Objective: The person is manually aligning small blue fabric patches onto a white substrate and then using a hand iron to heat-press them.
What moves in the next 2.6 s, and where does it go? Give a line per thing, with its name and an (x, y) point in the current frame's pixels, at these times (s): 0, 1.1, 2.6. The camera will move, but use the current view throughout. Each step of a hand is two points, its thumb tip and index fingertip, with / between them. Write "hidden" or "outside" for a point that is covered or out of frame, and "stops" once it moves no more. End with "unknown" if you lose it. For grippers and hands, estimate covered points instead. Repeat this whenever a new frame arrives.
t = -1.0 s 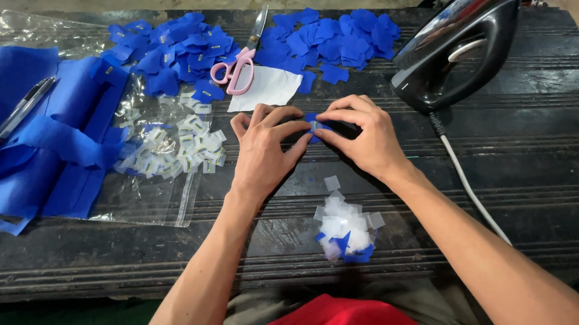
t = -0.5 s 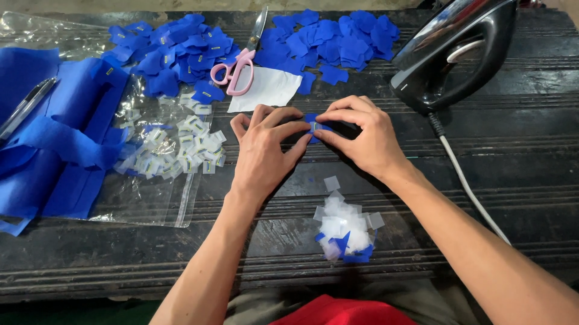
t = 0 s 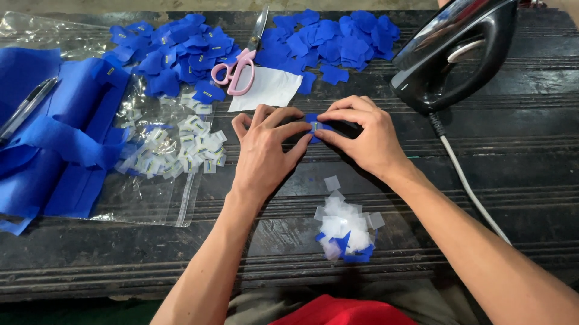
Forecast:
white cloth square: (266, 88) (266, 88) (317, 120)
left hand: (308, 136)/(308, 129) (287, 123)/(283, 114) (293, 123)/(292, 113)
right hand: (317, 131)/(319, 120) (323, 135)/(325, 122) (338, 118)/(338, 110)

